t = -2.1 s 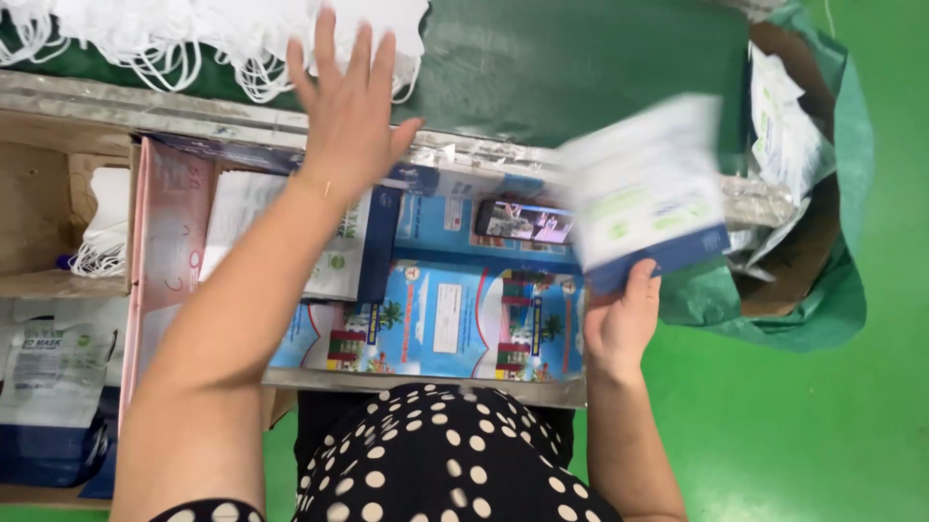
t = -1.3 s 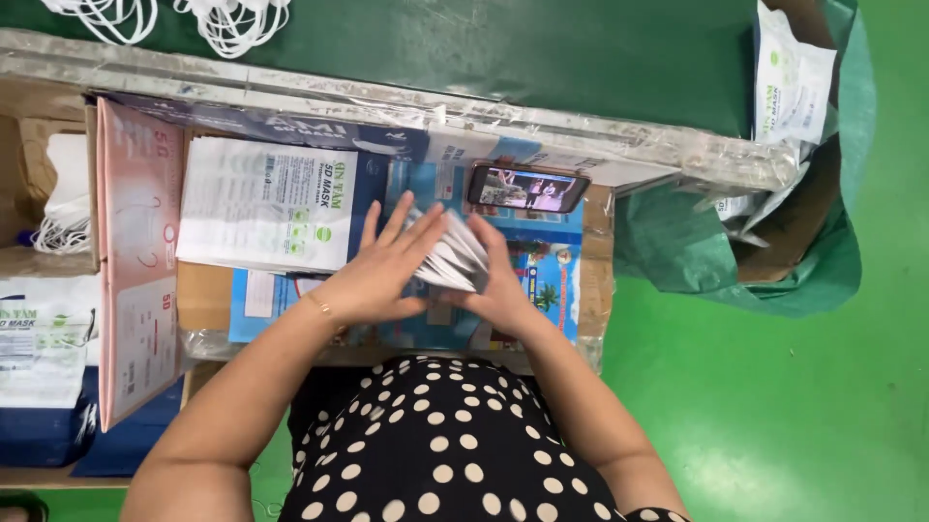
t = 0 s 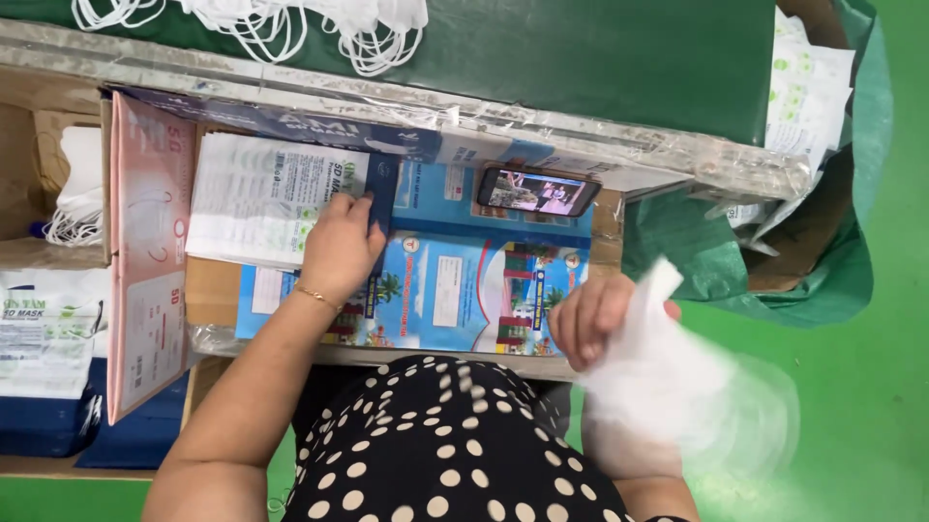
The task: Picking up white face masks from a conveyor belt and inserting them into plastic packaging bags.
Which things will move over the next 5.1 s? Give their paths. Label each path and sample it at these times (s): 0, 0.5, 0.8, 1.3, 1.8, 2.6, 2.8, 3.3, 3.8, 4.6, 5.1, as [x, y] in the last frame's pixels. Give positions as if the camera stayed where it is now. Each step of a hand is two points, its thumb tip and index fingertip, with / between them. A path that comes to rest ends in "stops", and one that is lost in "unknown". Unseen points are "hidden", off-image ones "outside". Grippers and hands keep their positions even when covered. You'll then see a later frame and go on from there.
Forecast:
white and blue mask bag: [290, 200] [328, 201] [412, 211] [434, 307] [471, 294] [693, 120] [723, 75] stops
white and blue mask bag: hidden hidden [312, 206] [312, 206] [312, 206] [312, 206] [312, 206] [312, 206] [312, 206] [303, 208] [331, 206]
stack of white face masks: [668, 370] [439, 315] [473, 256] [474, 281] hidden hidden hidden hidden hidden hidden hidden
stack of white face masks: [377, 17] [377, 17] [377, 17] [377, 17] [377, 17] outside outside [479, 268] [489, 276] [453, 277] [424, 262]
left hand: [379, 226]/[374, 195] [397, 221]/[381, 225] [432, 267]/[422, 264] [446, 262]/[442, 249] [452, 289]/[445, 270] [411, 36]/outside [438, 37]/outside [437, 301]/[458, 218] [451, 289]/[475, 242] [371, 213]/[364, 198] [398, 227]/[383, 228]
right hand: [540, 293]/[532, 275] [464, 313]/[464, 281] [462, 258]/[469, 241] [468, 310]/[462, 292] [473, 292]/[471, 272] [610, 233]/[593, 210] [569, 254]/[565, 229] [460, 296]/[481, 234] [466, 284]/[468, 255] [461, 296]/[459, 278] [437, 286]/[443, 248]

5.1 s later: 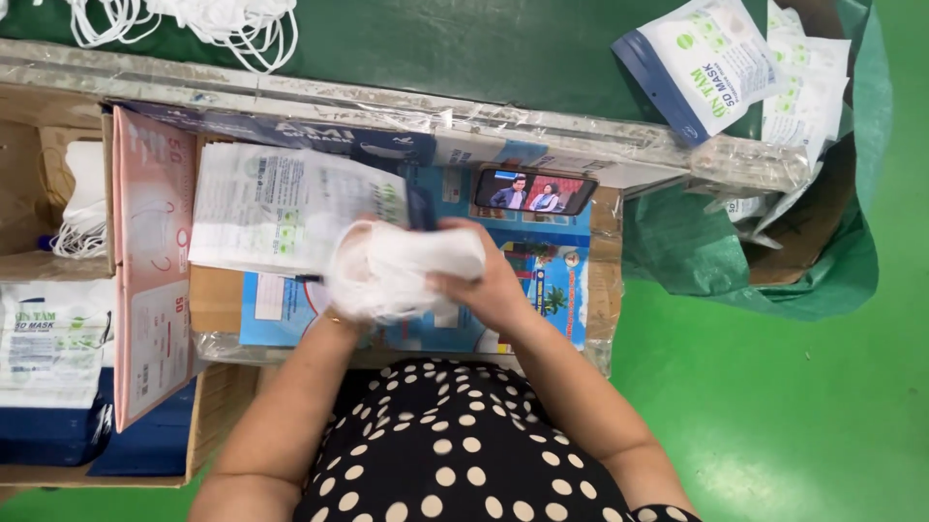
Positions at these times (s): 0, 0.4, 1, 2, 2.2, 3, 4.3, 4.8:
white and blue mask bag: [322, 210] [398, 243] [427, 308] [684, 70] [692, 49] stops
white and blue mask bag: hidden [293, 210] [293, 210] [293, 210] [293, 210] [293, 210] [296, 207] [368, 250]
stack of white face masks: [411, 265] [465, 255] hidden hidden hidden hidden hidden hidden
stack of white face masks: [239, 17] [239, 17] [239, 17] outside [553, 142] [471, 264] [424, 338] [471, 251]
left hand: [393, 229]/[378, 230] [438, 264]/[425, 266] [444, 298]/[437, 275] [391, 23]/outside [484, 182]/[495, 137] [443, 273]/[457, 221] [386, 225]/[371, 228] [430, 270]/[421, 269]
right hand: [432, 287]/[438, 249] [453, 286]/[447, 281] [461, 308]/[454, 299] [569, 242]/[560, 219] [545, 257]/[564, 211] [454, 283]/[460, 244] [452, 325]/[445, 299] [464, 268]/[460, 254]

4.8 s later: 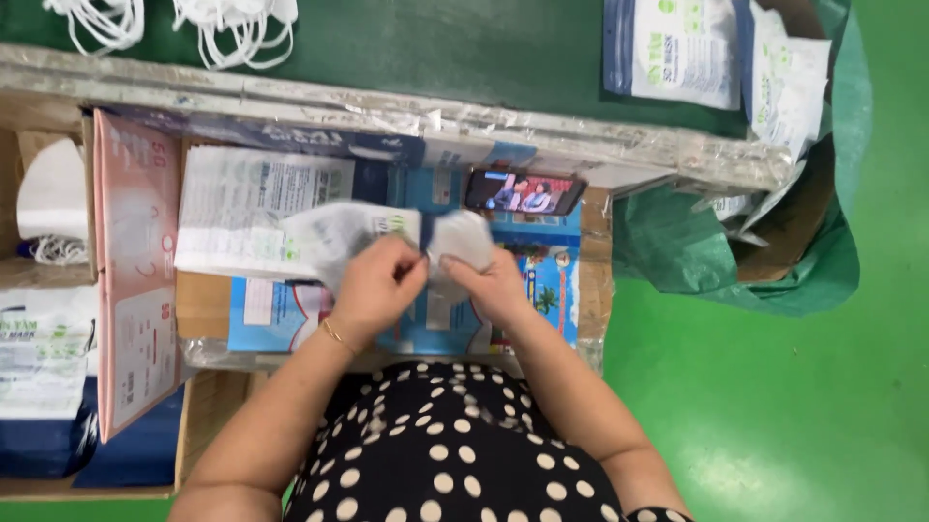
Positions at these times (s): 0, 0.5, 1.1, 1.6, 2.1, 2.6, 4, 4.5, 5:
white and blue mask bag: [356, 244] [418, 292] [419, 303] [619, 67] [748, 41] stops
white and blue mask bag: [269, 207] [269, 207] [269, 207] [269, 207] [269, 207] [269, 207] [278, 216] [376, 242] [466, 317]
stack of white face masks: [462, 244] [444, 269] hidden hidden hidden hidden hidden hidden hidden
stack of white face masks: [235, 15] [235, 15] [235, 15] outside [452, 231] [449, 270] [427, 279] [465, 250] [474, 278]
left hand: [422, 264]/[413, 263] [424, 256]/[417, 254] [428, 279]/[414, 276] outside [423, 262]/[423, 199] [434, 292]/[451, 226] [358, 211]/[346, 204] [416, 276]/[406, 274] [416, 289]/[415, 274]
right hand: [456, 262]/[452, 248] [449, 305]/[435, 287] [442, 282]/[441, 275] [550, 222]/[534, 198] [484, 264]/[486, 242] [434, 294]/[437, 257] [448, 300]/[439, 279] [441, 266]/[445, 253] [455, 310]/[448, 283]

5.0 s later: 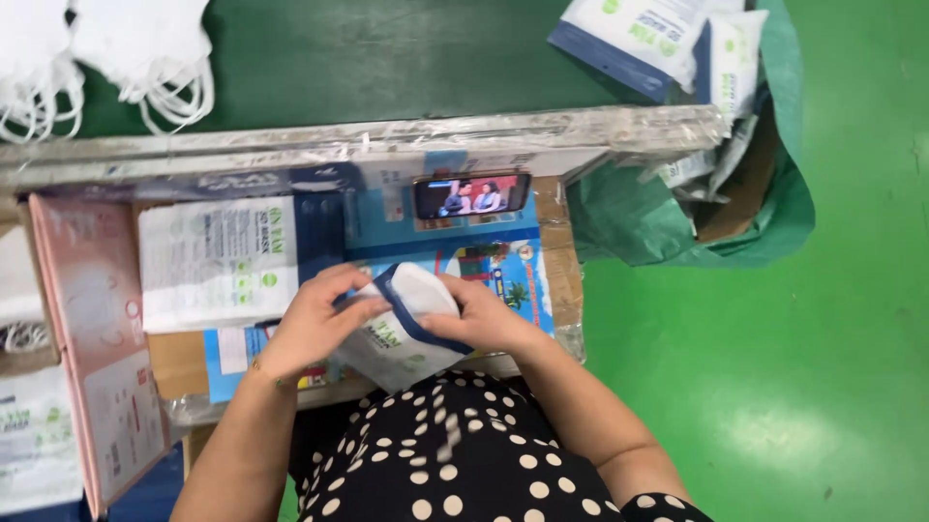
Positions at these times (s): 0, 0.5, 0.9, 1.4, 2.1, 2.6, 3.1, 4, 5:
white and blue mask bag: [399, 334] [464, 344] [465, 338] [581, 63] [671, 29] stops
white and blue mask bag: [239, 261] [239, 261] [239, 261] [239, 261] [239, 261] [239, 261] [236, 252] [314, 278] [371, 327]
stack of white face masks: [145, 43] [132, 24] [121, 8] outside [404, 228] [402, 272] [529, 270] [420, 260] hidden
left hand: [381, 310]/[378, 297] [407, 324]/[403, 309] [413, 310]/[412, 303] [253, 100]/[179, 26] [379, 257]/[378, 207] [392, 306]/[393, 236] [316, 252]/[308, 226] [387, 291]/[374, 293] [374, 299]/[371, 289]
right hand: [425, 324]/[415, 299] [446, 330]/[443, 301] [437, 325]/[438, 315] [571, 183]/[551, 158] [444, 257]/[458, 204] [403, 303]/[402, 248] [472, 260]/[458, 247] [412, 274]/[411, 261] [403, 323]/[391, 288]

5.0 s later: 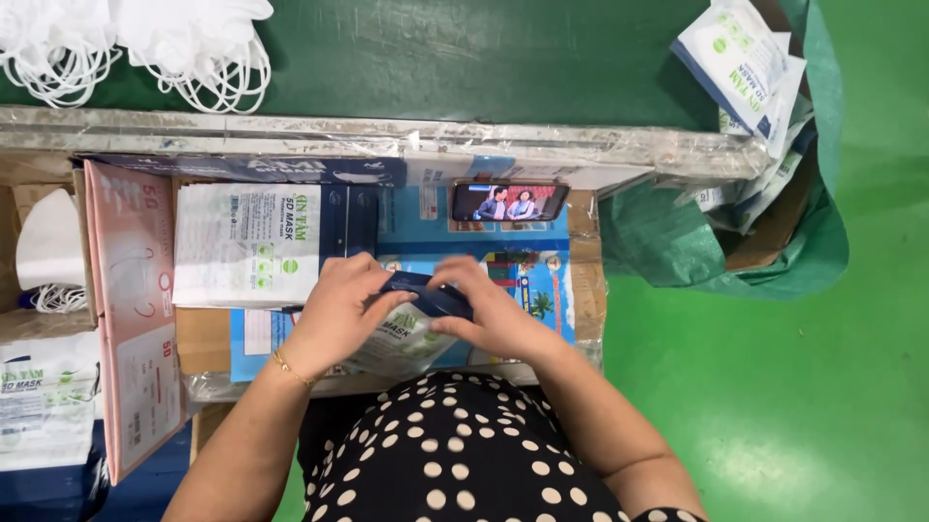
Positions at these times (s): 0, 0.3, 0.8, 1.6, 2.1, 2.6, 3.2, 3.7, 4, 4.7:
white and blue mask bag: [406, 328] [412, 332] [415, 324] [615, 36] stops
white and blue mask bag: [273, 244] [273, 244] [273, 244] [273, 244] [273, 244] [259, 244] [346, 229] [385, 273] [397, 311] [407, 336]
stack of white face masks: [200, 35] [200, 35] [200, 35] [432, 203] [433, 286] [490, 328] [393, 286] [448, 280] hidden hidden
left hand: [406, 299]/[403, 289] [410, 305]/[407, 295] [415, 289]/[409, 284] [399, 228]/[402, 200] [418, 297]/[432, 241] [342, 248]/[336, 221] [388, 269]/[374, 264] [400, 281]/[397, 267] [417, 292]/[418, 288] [414, 308]/[406, 300]
right hand: [432, 325]/[423, 289] [434, 305]/[429, 293] [451, 295]/[440, 285] [481, 252]/[483, 207] [429, 306]/[436, 254] [514, 292]/[489, 281] [417, 299]/[422, 262] [433, 302]/[423, 295] [436, 329]/[434, 315] [431, 299]/[424, 289]

